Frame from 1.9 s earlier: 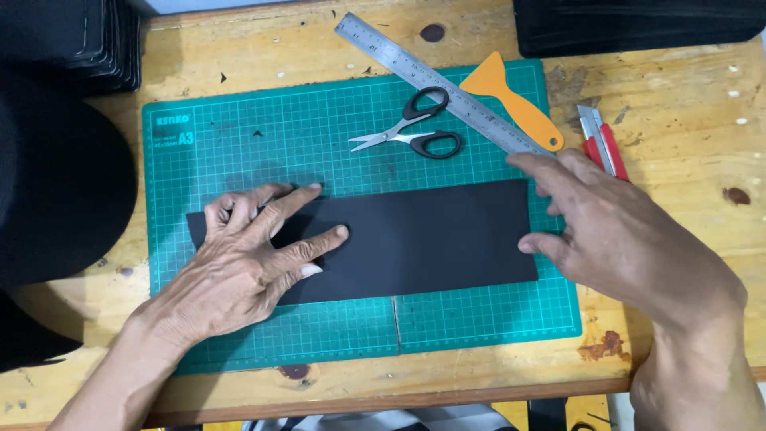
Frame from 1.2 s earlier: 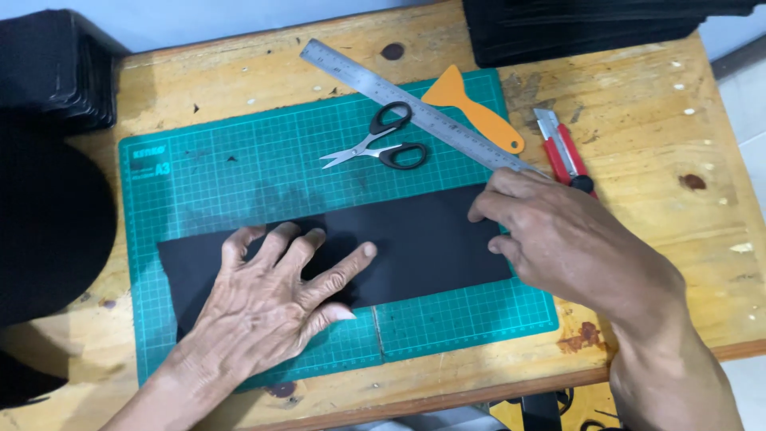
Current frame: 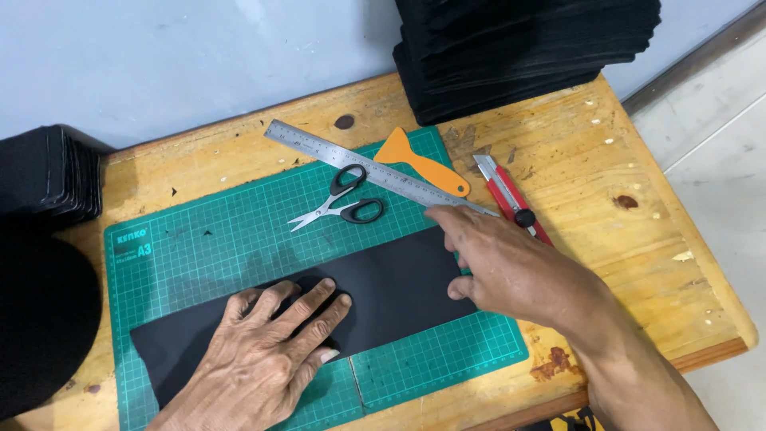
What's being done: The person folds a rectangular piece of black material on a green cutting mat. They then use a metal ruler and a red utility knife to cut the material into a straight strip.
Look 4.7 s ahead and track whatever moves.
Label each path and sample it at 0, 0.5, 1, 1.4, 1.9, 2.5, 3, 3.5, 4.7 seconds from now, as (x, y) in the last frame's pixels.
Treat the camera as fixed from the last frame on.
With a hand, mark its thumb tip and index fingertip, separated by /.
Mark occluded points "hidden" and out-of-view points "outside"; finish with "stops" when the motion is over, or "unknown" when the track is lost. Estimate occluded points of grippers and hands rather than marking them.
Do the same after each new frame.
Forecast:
left hand: (329, 355)/(345, 297) (333, 349)/(352, 301) (349, 346)/(343, 321) (350, 348)/(350, 315) (348, 350)/(344, 321) (271, 365)/(278, 322) (239, 372)/(242, 329) (231, 378)/(234, 331) (238, 395)/(232, 332)
right hand: (455, 296)/(429, 219) (455, 298)/(440, 237) (449, 295)/(437, 240) (397, 326)/(378, 299) (413, 322)/(406, 263) (424, 324)/(417, 265) (424, 315)/(432, 257) (423, 318)/(425, 263) (432, 321)/(436, 259)

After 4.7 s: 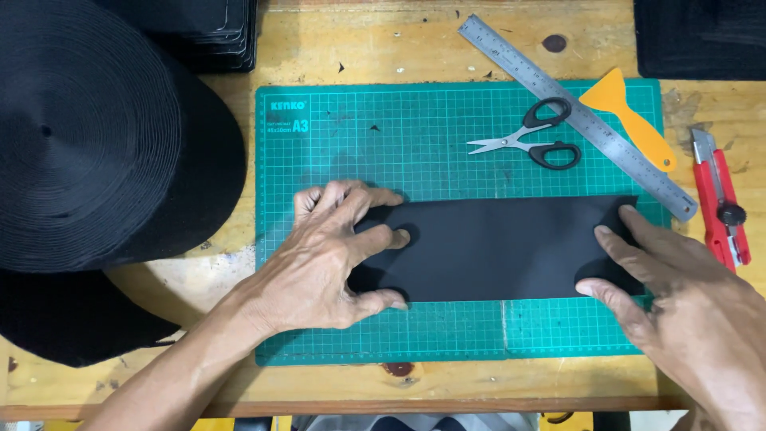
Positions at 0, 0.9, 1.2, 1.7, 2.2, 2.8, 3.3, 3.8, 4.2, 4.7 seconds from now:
metal ruler: (573, 113) (573, 113) (573, 113) (573, 113) (573, 113) (572, 105) (656, 69) (412, 229) (402, 233) (401, 233)
left hand: (403, 310)/(403, 244) (401, 313)/(401, 246) (401, 311)/(401, 245) (404, 310)/(404, 241) (406, 284)/(409, 246) (405, 285)/(404, 243) (390, 272)/(402, 247) (386, 273)/(389, 227) (406, 284)/(400, 236) (412, 302)/(406, 221)
right hand: (589, 290)/(607, 229) (591, 285)/(603, 232) (590, 284)/(599, 232) (586, 284)/(596, 231) (640, 214)/(631, 198) (637, 175)/(650, 150) (706, 168)/(707, 174) (428, 306)/(431, 281) (503, 281)/(519, 224) (556, 287)/(594, 226)

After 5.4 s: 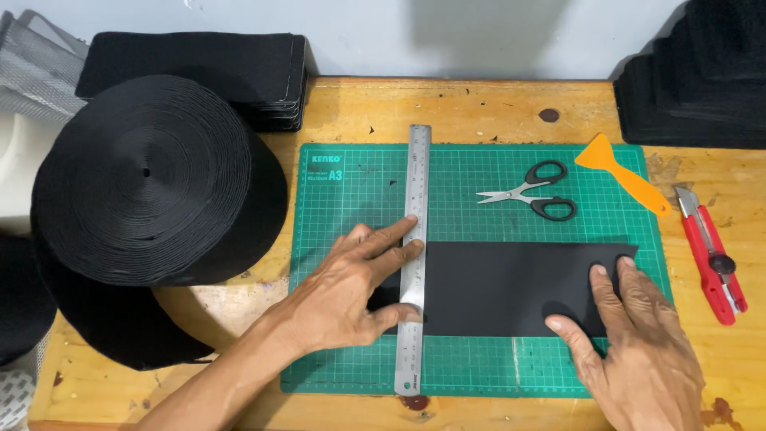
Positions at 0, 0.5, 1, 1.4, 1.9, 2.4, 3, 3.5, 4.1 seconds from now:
left hand: (418, 320)/(419, 242) (421, 339)/(422, 257) (417, 320)/(410, 254) (416, 322)/(410, 250) (416, 322)/(414, 243) (416, 323)/(415, 243) (415, 324)/(415, 245) (417, 319)/(414, 246) (417, 316)/(414, 245)
right hand: (556, 325)/(600, 271) (556, 325)/(600, 271) (557, 326)/(600, 273) (558, 327)/(601, 272) (557, 327)/(601, 273) (557, 327)/(601, 273) (557, 326)/(601, 273) (558, 326)/(600, 272) (495, 368)/(539, 314)

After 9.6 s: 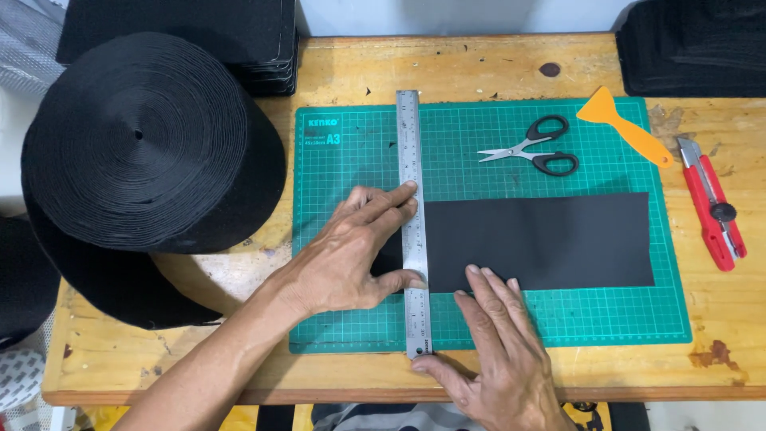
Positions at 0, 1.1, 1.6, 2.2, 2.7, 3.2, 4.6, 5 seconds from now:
red utility knife: (712, 204) (712, 204) (712, 204) (712, 204) (712, 204) (712, 204) (714, 196) (730, 195)
left hand: (422, 286)/(414, 205) (420, 286)/(413, 206) (420, 285)/(415, 206) (422, 285)/(416, 202) (422, 285)/(417, 203) (421, 285)/(416, 206) (425, 285)/(417, 229) (422, 280)/(409, 231)
right hand: (412, 366)/(455, 295) (415, 370)/(450, 298) (424, 368)/(417, 329) (422, 366)/(419, 329) (421, 366)/(420, 329) (424, 369)/(422, 333) (717, 197)/(738, 185) (713, 201)/(719, 192)

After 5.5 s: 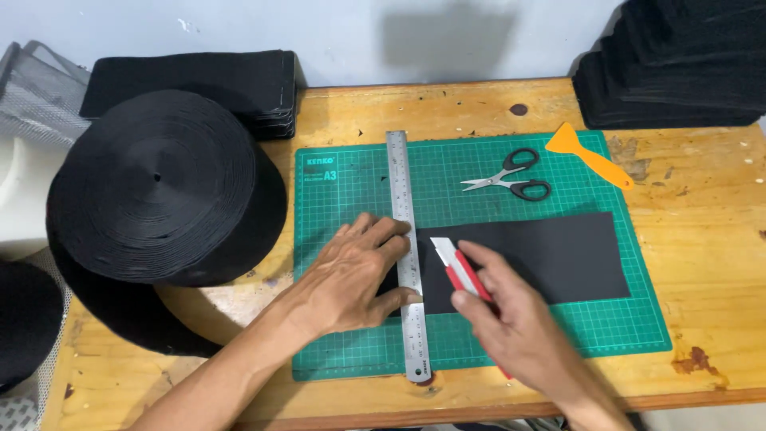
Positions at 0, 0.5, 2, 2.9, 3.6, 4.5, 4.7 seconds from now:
red utility knife: (472, 291) (448, 281) (418, 291) (433, 359) (449, 377) (413, 282) (410, 284)
right hand: (460, 294)/(459, 246) (431, 285)/(443, 228) (415, 311)/(425, 244) (430, 375)/(438, 301) (451, 395)/(453, 311) (413, 298)/(425, 232) (410, 297)/(421, 232)

